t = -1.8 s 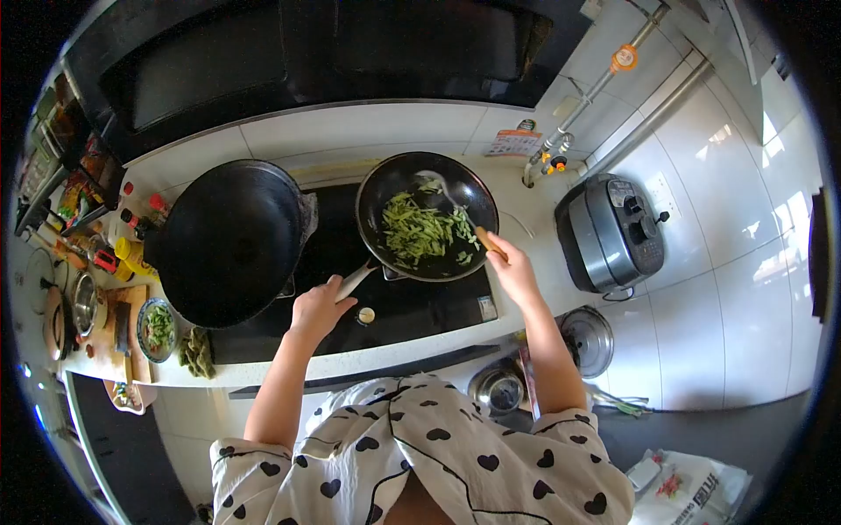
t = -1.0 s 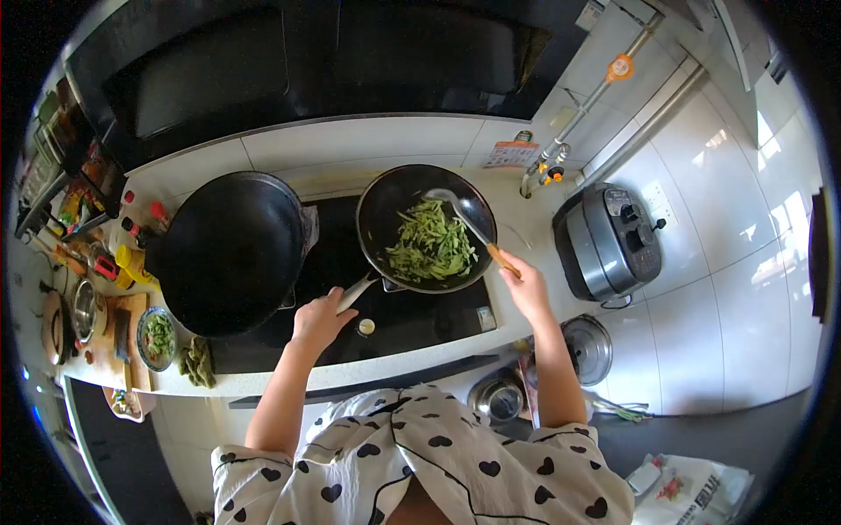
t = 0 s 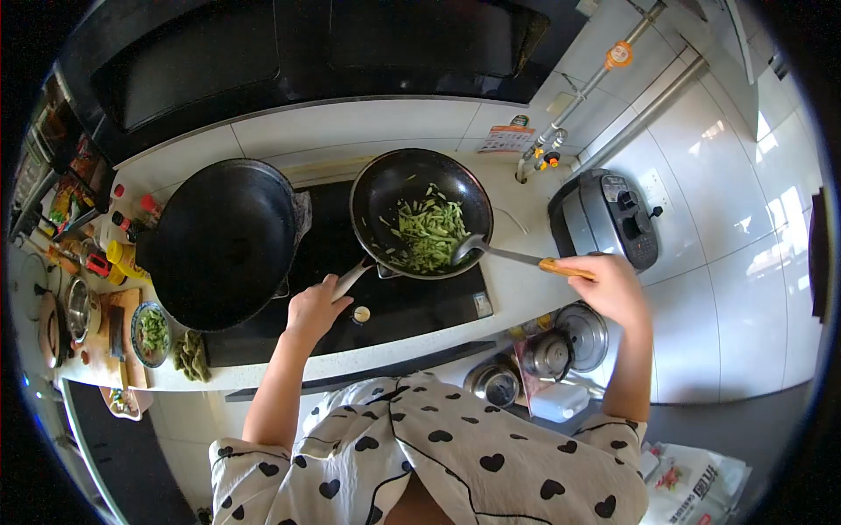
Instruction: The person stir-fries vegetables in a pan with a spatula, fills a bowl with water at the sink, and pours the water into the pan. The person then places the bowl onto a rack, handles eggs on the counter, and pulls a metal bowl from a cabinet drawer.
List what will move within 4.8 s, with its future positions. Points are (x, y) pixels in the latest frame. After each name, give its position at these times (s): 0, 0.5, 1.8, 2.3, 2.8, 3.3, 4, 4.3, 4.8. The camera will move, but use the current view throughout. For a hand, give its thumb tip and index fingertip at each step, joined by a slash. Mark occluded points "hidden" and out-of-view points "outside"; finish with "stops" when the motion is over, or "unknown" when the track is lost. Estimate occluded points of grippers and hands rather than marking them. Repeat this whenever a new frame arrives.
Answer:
metal ladle with wooden handle: (515, 256) (472, 236) (475, 231) (486, 248) (482, 216) (448, 221) (495, 230) (477, 229) (454, 235)
right hand: (570, 278)/(562, 262) (503, 269)/(504, 248) (514, 262)/(513, 244) (541, 283)/(532, 262) (514, 259)/(513, 242) (484, 256)/(482, 239) (541, 260)/(538, 245) (513, 264)/(510, 249) (502, 264)/(496, 247)

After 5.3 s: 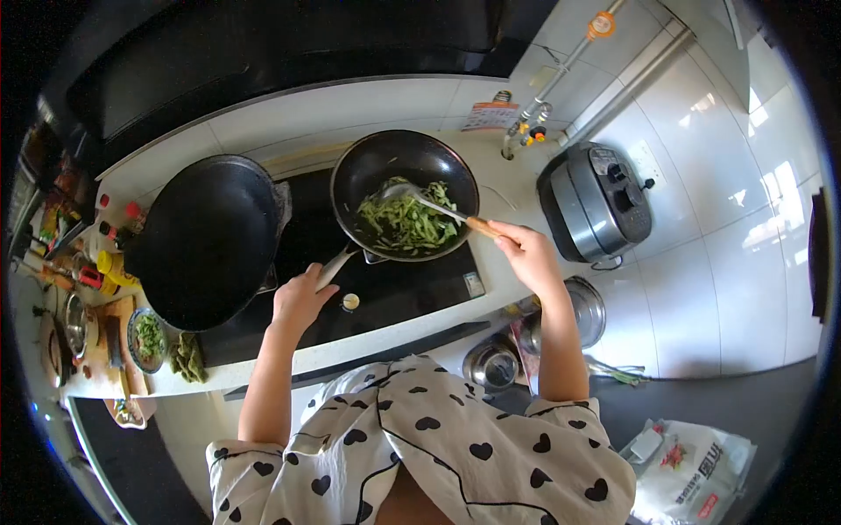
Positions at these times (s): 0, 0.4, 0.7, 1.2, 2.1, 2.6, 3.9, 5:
metal ladle with wooden handle: (448, 213) (467, 218) (439, 198) (467, 229) (471, 231) (458, 209) (455, 229) (435, 203)
right hand: (500, 240)/(496, 224) (517, 244)/(513, 229) (476, 230)/(474, 213) (529, 250)/(521, 237) (531, 253)/(525, 239) (506, 234)/(502, 218) (521, 257)/(513, 242) (480, 238)/(477, 221)

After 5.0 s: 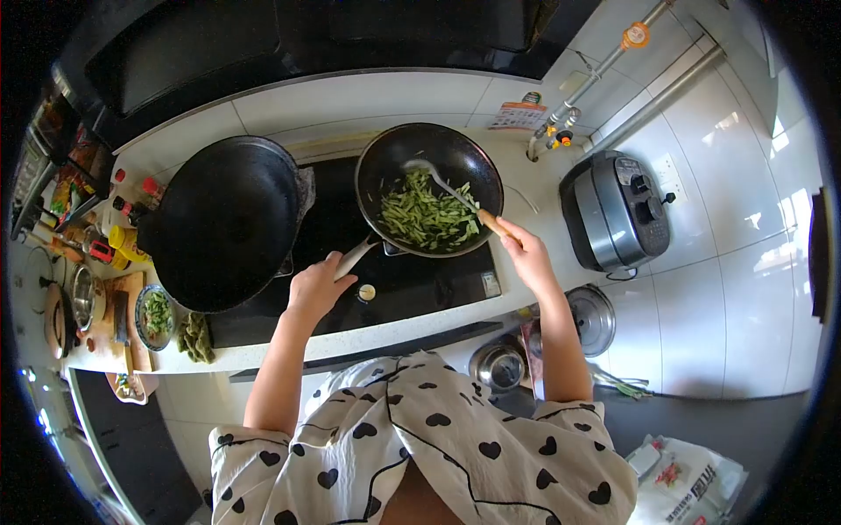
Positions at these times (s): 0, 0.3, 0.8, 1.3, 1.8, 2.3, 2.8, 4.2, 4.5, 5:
metal ladle with wooden handle: (461, 199) (506, 233) (476, 202) (457, 219) (482, 232) (490, 207) (485, 182) (481, 199) (442, 211) (482, 218)
right hand: (504, 239)/(501, 221) (573, 270)/(565, 251) (517, 246)/(516, 229) (489, 267)/(493, 235) (547, 257)/(530, 237) (540, 236)/(534, 216) (521, 221)/(516, 202) (499, 241)/(501, 226) (481, 247)/(479, 229) (513, 251)/(512, 234)

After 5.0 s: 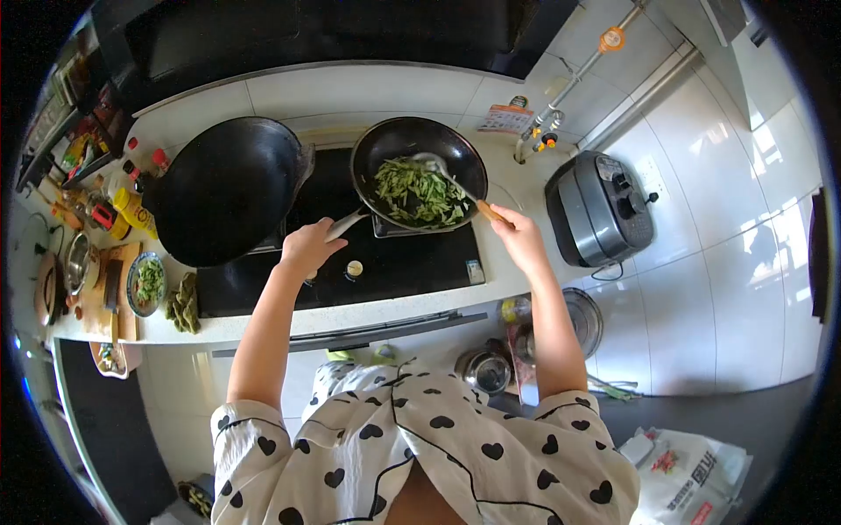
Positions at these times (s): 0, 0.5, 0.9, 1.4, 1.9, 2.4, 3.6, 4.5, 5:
metal ladle with wooden handle: (465, 193) (465, 185) (454, 205) (468, 198) (451, 180) (462, 211) (472, 189) (473, 204) (424, 195)
right hand: (494, 223)/(493, 209) (488, 217)/(487, 203) (498, 234)/(491, 218) (496, 228)/(496, 214) (469, 213)/(473, 202) (514, 244)/(511, 226) (517, 199)/(509, 185) (525, 202)/(518, 192) (470, 197)/(466, 189)

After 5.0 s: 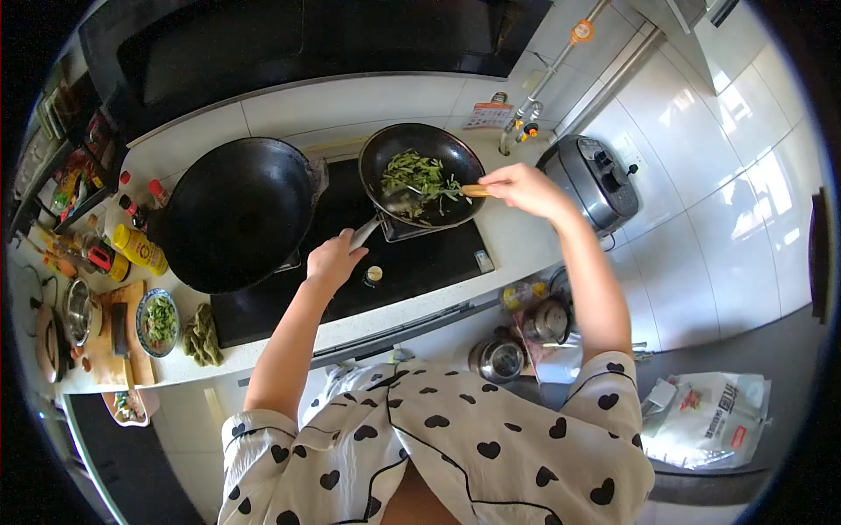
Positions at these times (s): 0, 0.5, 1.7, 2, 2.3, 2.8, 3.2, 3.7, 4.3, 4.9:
metal ladle with wooden handle: (444, 193) (470, 167) (459, 187) (463, 191) (454, 173) (501, 200) (463, 175) (438, 182) (475, 189) (463, 174)
right hand: (487, 190)/(481, 183) (493, 192)/(493, 182) (490, 212)/(485, 198) (490, 212)/(486, 199) (475, 198)/(473, 185) (543, 219)/(527, 205) (485, 201)/(485, 189) (473, 207)/(468, 194) (512, 211)/(505, 198) (487, 200)/(486, 188)

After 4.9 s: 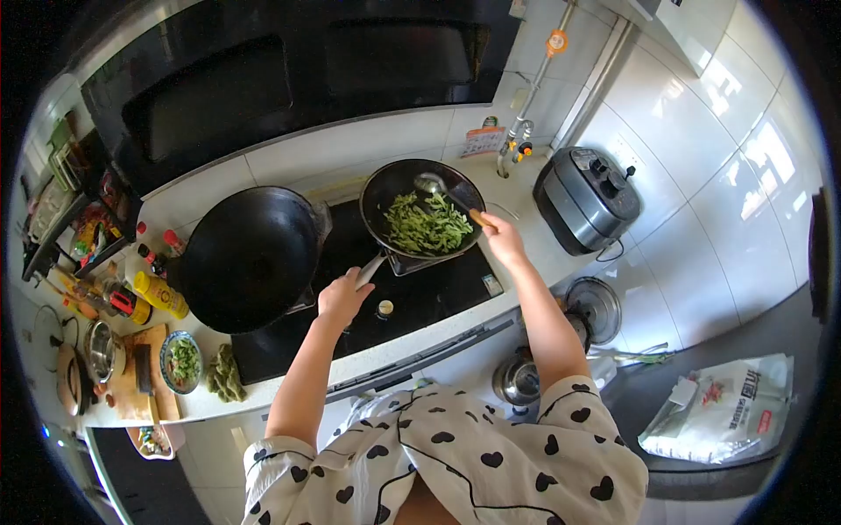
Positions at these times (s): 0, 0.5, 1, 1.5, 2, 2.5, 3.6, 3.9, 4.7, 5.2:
metal ladle with wooden handle: (459, 203) (499, 227) (464, 211) (437, 218) (473, 228) (452, 231) (452, 245) stops
left hand: (373, 286)/(357, 269) (373, 286)/(357, 268) (372, 286)/(357, 268) (373, 286)/(357, 269) (373, 287)/(358, 268) (368, 283)/(359, 267) (279, 325)/(305, 305) unknown
right hand: (484, 225)/(482, 214) (547, 236)/(532, 226) (492, 231)/(490, 221) (480, 237)/(472, 225) (517, 244)/(508, 235) (480, 273)/(483, 251) (341, 301)/(318, 298) (237, 365)/(229, 355) (137, 335)/(144, 337) (102, 360)/(106, 358)

